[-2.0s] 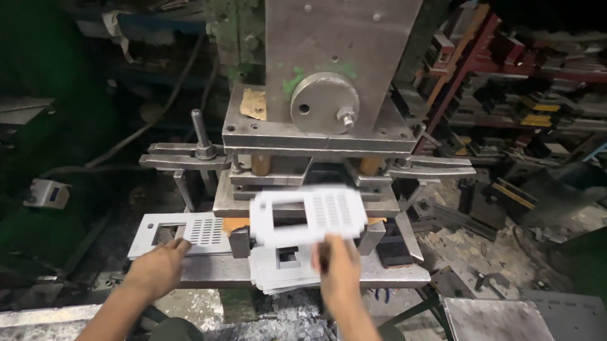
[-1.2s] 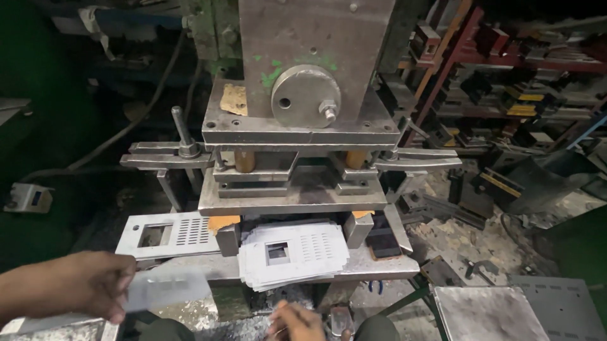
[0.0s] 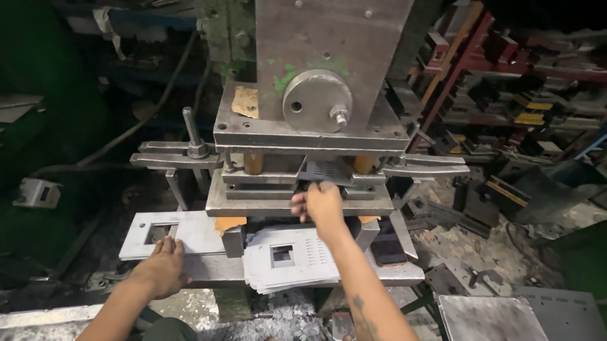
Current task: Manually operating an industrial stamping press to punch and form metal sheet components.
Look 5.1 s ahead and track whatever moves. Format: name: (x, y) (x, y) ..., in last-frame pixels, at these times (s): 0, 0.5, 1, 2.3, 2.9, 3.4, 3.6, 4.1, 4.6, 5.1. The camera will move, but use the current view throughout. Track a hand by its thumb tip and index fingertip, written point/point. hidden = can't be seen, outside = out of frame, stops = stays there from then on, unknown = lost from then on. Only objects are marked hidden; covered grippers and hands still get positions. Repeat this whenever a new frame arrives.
slotted metal plate with window: (311, 174) (312, 171) (311, 170) (304, 242) (298, 253) stops
slotted metal plate with window: (178, 233) (178, 233) (178, 233) (178, 233) (142, 295) (274, 252) (305, 209) (310, 173) stops
left hand: (187, 279)/(177, 241) (187, 278)/(177, 241) (187, 279)/(178, 240) (162, 254)/(171, 241) (138, 321)/(152, 301) (225, 273)/(230, 252) (204, 245)/(195, 228) (184, 274)/(179, 244) (182, 275)/(178, 244) (187, 282)/(182, 243)
right hand: (313, 189)/(307, 189) (320, 186)/(310, 179) (318, 187)/(308, 182) (327, 266)/(323, 267) (284, 316)/(277, 321) (297, 274)/(291, 272) (326, 223)/(324, 222) (313, 188)/(305, 187) (317, 185)/(309, 178) (314, 176)/(306, 180)

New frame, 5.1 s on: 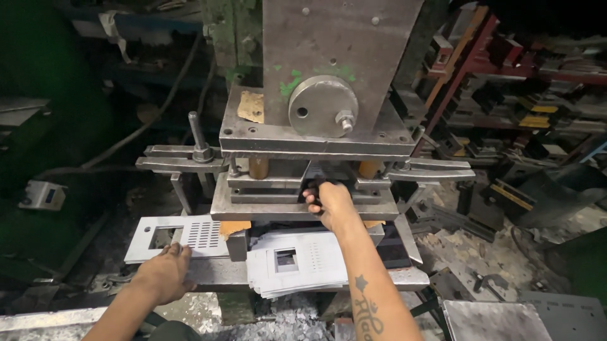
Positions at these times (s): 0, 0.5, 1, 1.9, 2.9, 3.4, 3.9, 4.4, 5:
slotted metal plate with window: (314, 174) (312, 181) (306, 255) (301, 257) stops
slotted metal plate with window: (184, 237) (184, 237) (184, 237) (185, 284) (318, 179) (314, 175) stops
left hand: (190, 286)/(185, 247) (183, 281)/(181, 246) (162, 259)/(177, 246) (175, 332)/(187, 299) (187, 281)/(179, 245) (186, 281)/(179, 246) (194, 283)/(180, 246) (188, 281)/(180, 245) (180, 278)/(179, 245)
right hand: (318, 181)/(310, 185) (318, 186)/(310, 183) (329, 281)/(325, 283) (238, 338)/(232, 310) (311, 195)/(303, 196) (329, 191)/(321, 183) (319, 192)/(309, 187) (320, 193)/(309, 188) (323, 194)/(318, 193)

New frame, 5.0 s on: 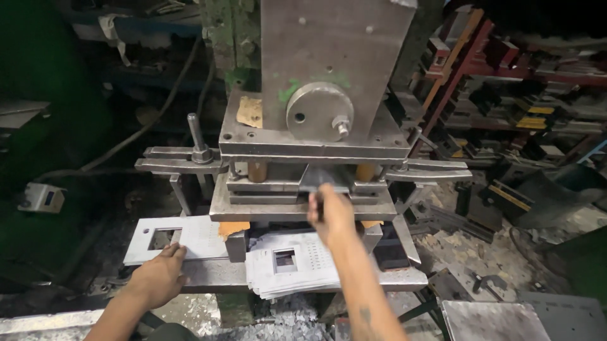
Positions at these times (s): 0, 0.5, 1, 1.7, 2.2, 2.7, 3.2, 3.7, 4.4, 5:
slotted metal plate with window: (313, 180) (303, 258) (300, 258) (300, 258) (300, 258) (300, 258) (300, 258) (300, 258) hidden hidden
slotted metal plate with window: (182, 239) (184, 237) (160, 263) (310, 196) (311, 175) (311, 175) (311, 177) (310, 179) (308, 231) (299, 258)
slotted metal plate with window: hidden hidden (183, 233) (183, 233) (183, 233) (183, 233) (183, 233) (183, 233) (183, 233) (148, 278)
left hand: (180, 281)/(179, 248) (163, 261)/(173, 248) (149, 311)/(156, 291) (201, 263)/(194, 237) (186, 282)/(181, 248) (186, 282)/(181, 247) (187, 282)/(181, 248) (179, 272)/(181, 248) (166, 268)/(177, 249) (139, 309)/(155, 275)
right hand: (324, 196)/(318, 195) (329, 275)/(318, 289) (266, 321)/(261, 314) (337, 205)/(329, 205) (315, 191)/(302, 194) (322, 192)/(312, 187) (321, 194)/(310, 187) (321, 192)/(310, 188) (330, 260)/(324, 264) (306, 307)/(299, 322)

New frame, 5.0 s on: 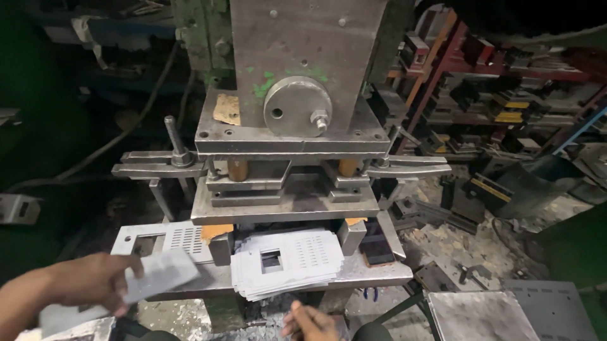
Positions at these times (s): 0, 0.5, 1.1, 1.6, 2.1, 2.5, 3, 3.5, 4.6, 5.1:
slotted metal plate with window: (125, 286) (227, 278) (297, 180) (294, 175) (294, 176) (294, 175) (293, 180) (287, 196) (283, 258) (283, 258)
slotted metal plate with window: (168, 240) (168, 240) (168, 240) (168, 240) (168, 240) (168, 240) (168, 240) (168, 240) (224, 271) (298, 179)
left hand: (121, 318)/(138, 282) (225, 319)/(238, 274) (180, 290)/(167, 251) (181, 289)/(169, 250) (180, 289)/(168, 250) (180, 290)/(169, 250) (180, 289)/(169, 250) (160, 275)/(168, 249) (214, 311)/(221, 287) (179, 286)/(166, 251)
right hand: (295, 307)/(287, 321) (253, 306)/(248, 292) (301, 202)/(299, 202) (304, 190)/(295, 186) (301, 191)/(289, 187) (301, 189)/(290, 186) (302, 193)/(289, 187) (304, 201)/(298, 204) (254, 292)/(248, 285) (311, 203)/(309, 203)

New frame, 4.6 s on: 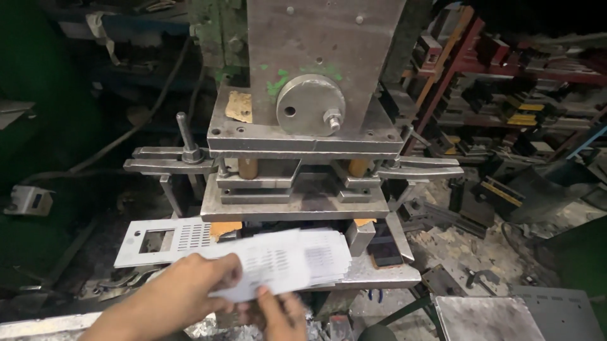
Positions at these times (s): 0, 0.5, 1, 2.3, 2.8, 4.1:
slotted metal plate with window: (232, 269) (307, 179) (304, 174) (304, 180) (297, 221) (292, 256)
slotted metal plate with window: (175, 240) (175, 240) (175, 240) (175, 240) (175, 240) (294, 235)
left hand: (224, 310)/(230, 286) (187, 283)/(175, 248) (183, 292)/(174, 258) (168, 291)/(174, 262) (162, 267)/(170, 245) (212, 250)/(209, 230)
right hand: (262, 292)/(256, 285) (321, 203)/(319, 203) (313, 188)/(300, 184) (314, 191)/(303, 183) (322, 245)/(320, 248) (318, 255)/(312, 246)

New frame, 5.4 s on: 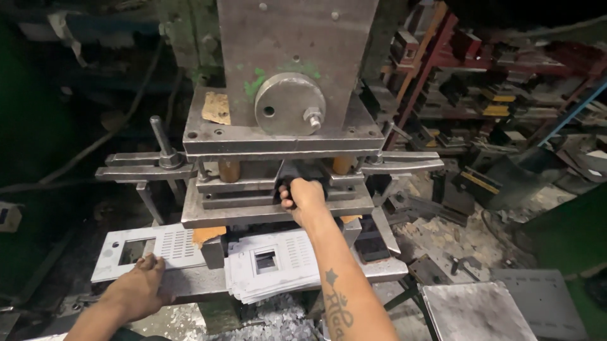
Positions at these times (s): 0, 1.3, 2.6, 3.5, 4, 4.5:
slotted metal plate with window: (290, 174) (291, 174) (282, 259) stops
slotted metal plate with window: (156, 249) (156, 249) (102, 267) (293, 178) (289, 174) (289, 174)
left hand: (168, 299)/(158, 260) (165, 294)/(157, 263) (88, 316)/(102, 284) (165, 265)/(136, 218) (174, 293)/(169, 242) (175, 293)/(171, 243)
right hand: (292, 188)/(286, 184) (295, 187)/(289, 184) (293, 292)/(289, 308) (305, 199)/(302, 197) (300, 186)/(289, 186) (295, 187)/(285, 186)

